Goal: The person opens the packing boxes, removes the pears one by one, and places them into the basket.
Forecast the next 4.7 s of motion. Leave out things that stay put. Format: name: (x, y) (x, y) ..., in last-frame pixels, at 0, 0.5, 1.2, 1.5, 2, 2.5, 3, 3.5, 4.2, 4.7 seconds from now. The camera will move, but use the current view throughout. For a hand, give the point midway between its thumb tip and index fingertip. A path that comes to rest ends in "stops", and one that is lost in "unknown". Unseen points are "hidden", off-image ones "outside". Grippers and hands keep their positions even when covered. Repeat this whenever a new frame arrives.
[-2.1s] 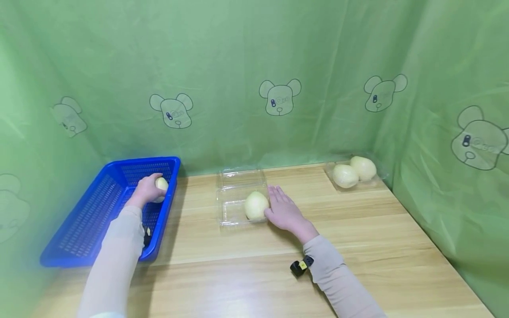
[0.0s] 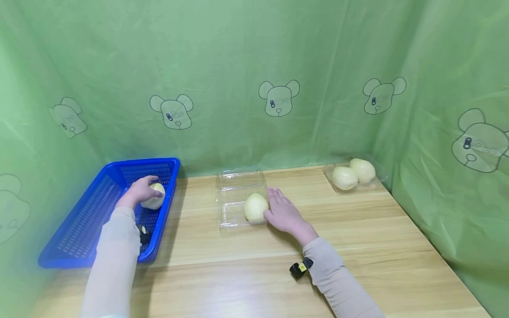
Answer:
left hand: (174, 185) (172, 181) (170, 176) (168, 171) (162, 162) (167, 154) (183, 158) (207, 165) (243, 173) (258, 184)

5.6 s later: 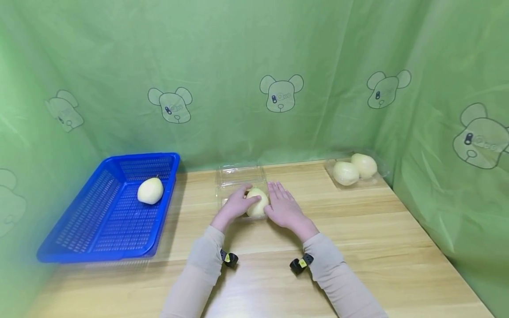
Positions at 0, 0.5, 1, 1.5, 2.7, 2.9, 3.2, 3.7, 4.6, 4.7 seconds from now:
pale yellow pear: (257, 203) (257, 203) (250, 202) (248, 201) (237, 191) (227, 185) (212, 177) (187, 171) (149, 159) (146, 156)
left hand: (269, 189) (270, 192) (264, 192) (264, 195) (254, 185) (244, 179) (228, 172) (203, 165) (167, 152) (164, 149)

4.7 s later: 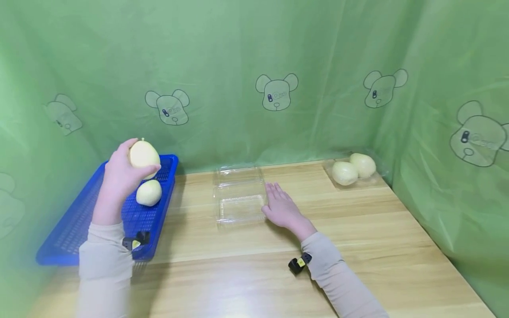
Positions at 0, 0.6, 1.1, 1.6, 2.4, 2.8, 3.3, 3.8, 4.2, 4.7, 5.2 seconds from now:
pale yellow pear: (144, 158) (132, 158) (125, 163) (120, 171) (124, 181) (125, 185) (125, 187) (126, 192) stops
left hand: (161, 151) (150, 152) (140, 157) (135, 164) (140, 175) (141, 178) (142, 182) (144, 186) stops

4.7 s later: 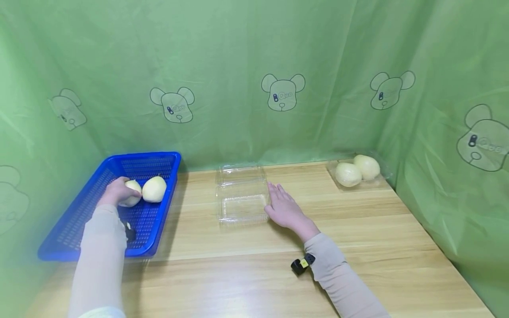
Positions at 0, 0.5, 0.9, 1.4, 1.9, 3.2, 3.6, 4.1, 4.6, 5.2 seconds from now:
left hand: (150, 186) (148, 183) (146, 181) (143, 179) (142, 177) (135, 172) (133, 168) (129, 161) (136, 156) (141, 160)

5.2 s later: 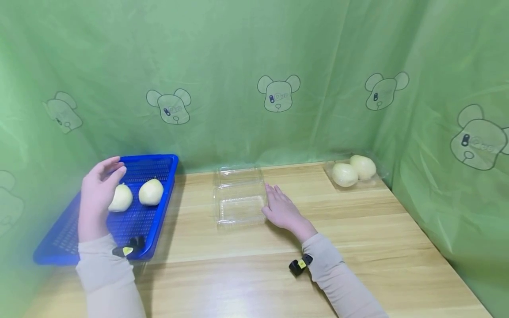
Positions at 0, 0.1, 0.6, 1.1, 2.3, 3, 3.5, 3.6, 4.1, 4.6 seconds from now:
left hand: (137, 162) (136, 162) (130, 162) (143, 162) (210, 173) (230, 190) (231, 198) (231, 199) (229, 200) (225, 202)

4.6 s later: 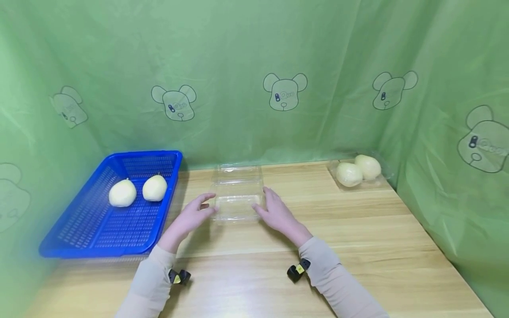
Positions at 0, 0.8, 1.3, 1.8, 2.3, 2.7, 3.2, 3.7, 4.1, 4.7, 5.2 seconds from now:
clear plastic clamshell box: (238, 193) (224, 198) (225, 198) (214, 199) stops
left hand: (229, 200) (217, 206) (217, 206) (210, 206) (213, 205) (218, 200) (238, 185) (263, 175) (276, 173) (300, 175) (305, 179)
right hand: (272, 194) (260, 199) (264, 196) (253, 200) (264, 189) (282, 178) (307, 168) (341, 157) (372, 155) (396, 162) (397, 164)

